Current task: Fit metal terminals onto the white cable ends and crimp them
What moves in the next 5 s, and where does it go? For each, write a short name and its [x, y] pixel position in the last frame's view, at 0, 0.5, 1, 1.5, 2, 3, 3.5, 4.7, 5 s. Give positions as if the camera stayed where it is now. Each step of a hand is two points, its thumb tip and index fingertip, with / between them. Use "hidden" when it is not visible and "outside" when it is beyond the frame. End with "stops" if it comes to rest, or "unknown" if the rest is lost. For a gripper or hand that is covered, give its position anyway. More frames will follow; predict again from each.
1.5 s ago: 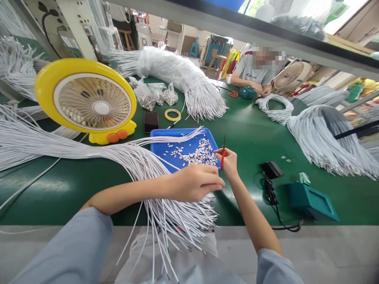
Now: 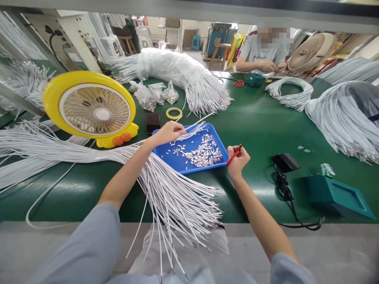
red-handled scissors: [237, 151] [228, 124] [227, 128] [223, 128] [223, 128] [211, 134] [199, 135] stops
white cable: [187, 129] [202, 138] [199, 137] [192, 128] [196, 138] [186, 126] [186, 128] stops
left hand: [185, 133]/[183, 137] [201, 144]/[205, 148] [201, 139]/[202, 142] [195, 131]/[196, 135] [201, 134]/[198, 145] [189, 126]/[190, 133] [189, 129]/[192, 133] stops
right hand: [230, 146]/[231, 151] [210, 130]/[211, 131] [204, 131]/[210, 133] [202, 132]/[207, 134] [201, 133]/[205, 134] [197, 134]/[204, 134] [191, 140]/[203, 140] [192, 140]/[199, 135] [192, 142]/[199, 136]

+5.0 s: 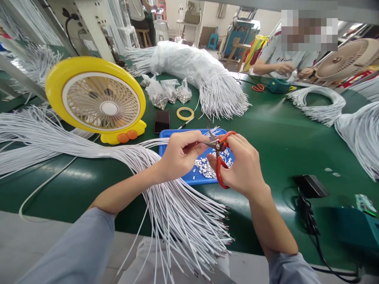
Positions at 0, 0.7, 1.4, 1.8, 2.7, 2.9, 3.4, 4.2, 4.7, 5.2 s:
red-handled scissors: [219, 148] [259, 142] [257, 153] [264, 144] [239, 144] [228, 142] [232, 135] [297, 129] [314, 128] [331, 129]
white cable: [208, 142] [212, 145] [219, 154] [219, 152] [224, 160] [233, 185] [237, 206] hidden hidden hidden
white cable: hidden hidden hidden hidden hidden hidden hidden [184, 140] [180, 139] [229, 175]
left hand: [209, 143]/[213, 148] [212, 145]/[212, 153] [223, 155]/[218, 165] [227, 160]/[218, 157] [226, 164]/[225, 167] [231, 184]/[231, 184] [231, 206]/[233, 203] [183, 140]/[182, 140] [179, 140]/[176, 140] [227, 182]/[218, 188]
right hand: [208, 156]/[217, 150] [228, 144]/[237, 148] [218, 156]/[234, 156] [231, 145]/[237, 151] [224, 141]/[223, 140] [223, 143]/[223, 145] [229, 140]/[233, 144] [266, 125]/[268, 128] [277, 124]/[279, 129] [289, 123]/[287, 128]

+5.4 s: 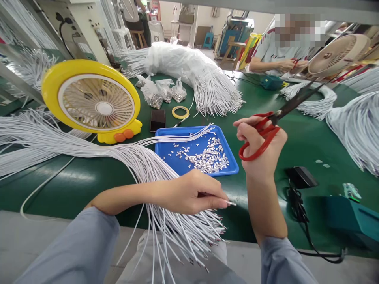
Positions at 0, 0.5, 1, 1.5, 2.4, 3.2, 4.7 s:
red-handled scissors: [272, 121] [248, 145] [242, 150] [250, 147] [236, 140] [235, 142] [227, 137]
white cable: [229, 203] [211, 152] [208, 150] [208, 147] [207, 144] [205, 145] [199, 130]
left hand: [227, 202]/[226, 205] [214, 155]/[209, 162] [213, 150]/[205, 161] [211, 149]/[205, 159] [210, 148]/[208, 150] [213, 151]/[201, 149] [201, 133]/[202, 136]
right hand: [241, 124]/[240, 126] [212, 153]/[219, 148] [206, 155]/[218, 151] [214, 146]/[229, 147] [210, 143]/[217, 143] [208, 146]/[215, 143] [211, 138]/[218, 139]

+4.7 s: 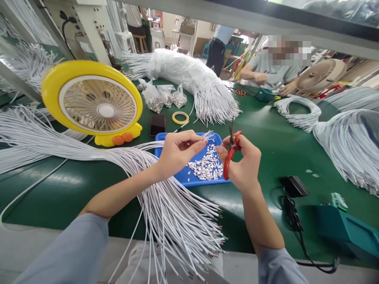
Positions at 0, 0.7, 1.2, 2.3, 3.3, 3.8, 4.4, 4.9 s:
red-handled scissors: [232, 147] [213, 149] [212, 152] [248, 157] [236, 156] [236, 146] [237, 166] [237, 168]
white cable: [207, 139] [204, 143] [204, 145] [215, 157] [211, 153] [218, 164] [232, 223] hidden
left hand: [209, 142]/[209, 145] [205, 145]/[210, 146] [204, 146]/[206, 150] [217, 160]/[215, 163] [217, 157]/[205, 158] [220, 168]/[216, 171] [230, 227]/[227, 227] [192, 150]/[190, 150]
right hand: [216, 146]/[223, 148] [204, 155]/[217, 157] [200, 157]/[215, 161] [217, 156]/[228, 161] [212, 158]/[219, 157] [220, 144]/[221, 145] [231, 163]/[231, 166] [231, 164]/[231, 168]

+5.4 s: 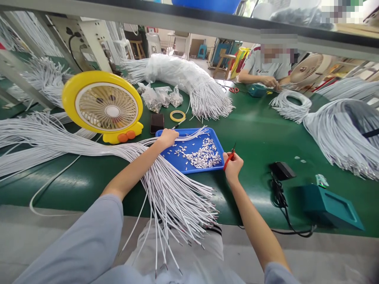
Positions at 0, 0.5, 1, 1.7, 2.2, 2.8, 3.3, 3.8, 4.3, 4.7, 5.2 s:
red-handled scissors: [230, 156] [231, 157] [233, 156] [250, 137] [230, 134] [229, 135] [225, 138] [232, 134] [228, 135] stops
white cable: hidden [178, 136] [189, 131] [210, 169] [201, 139] [202, 141] [202, 139] [195, 137] [201, 141] stops
right hand: [224, 152]/[225, 157] [225, 151]/[224, 155] [227, 150]/[227, 152] [223, 135]/[221, 132] [206, 138]/[207, 132] [207, 137]/[208, 133] [204, 139]/[208, 135] [210, 134]/[212, 130] [204, 139]/[207, 134] stops

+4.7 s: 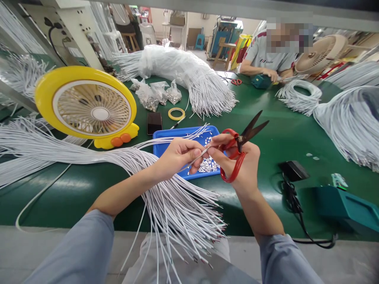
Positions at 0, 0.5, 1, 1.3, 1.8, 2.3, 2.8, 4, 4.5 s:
red-handled scissors: [240, 142] [239, 144] [239, 141] [221, 140] [206, 144] [206, 146] [237, 138] [241, 147] [232, 151]
white cable: [204, 151] [204, 151] [205, 146] [195, 135] [192, 138] [194, 140] [201, 141] [203, 153] [203, 160]
left hand: [208, 150]/[204, 160] [210, 151]/[205, 160] [207, 148]/[204, 152] [196, 136]/[198, 141] [194, 137]/[197, 145] [197, 141]/[200, 149] [204, 144]/[203, 149] [208, 151]/[204, 163] [201, 155]/[197, 164]
right hand: [208, 147]/[211, 141] [209, 147]/[211, 143] [210, 144]/[212, 141] [204, 144]/[213, 144] [196, 150]/[207, 149] [194, 151]/[206, 152] [211, 142]/[217, 143] [211, 150]/[218, 152] [211, 154]/[217, 153]

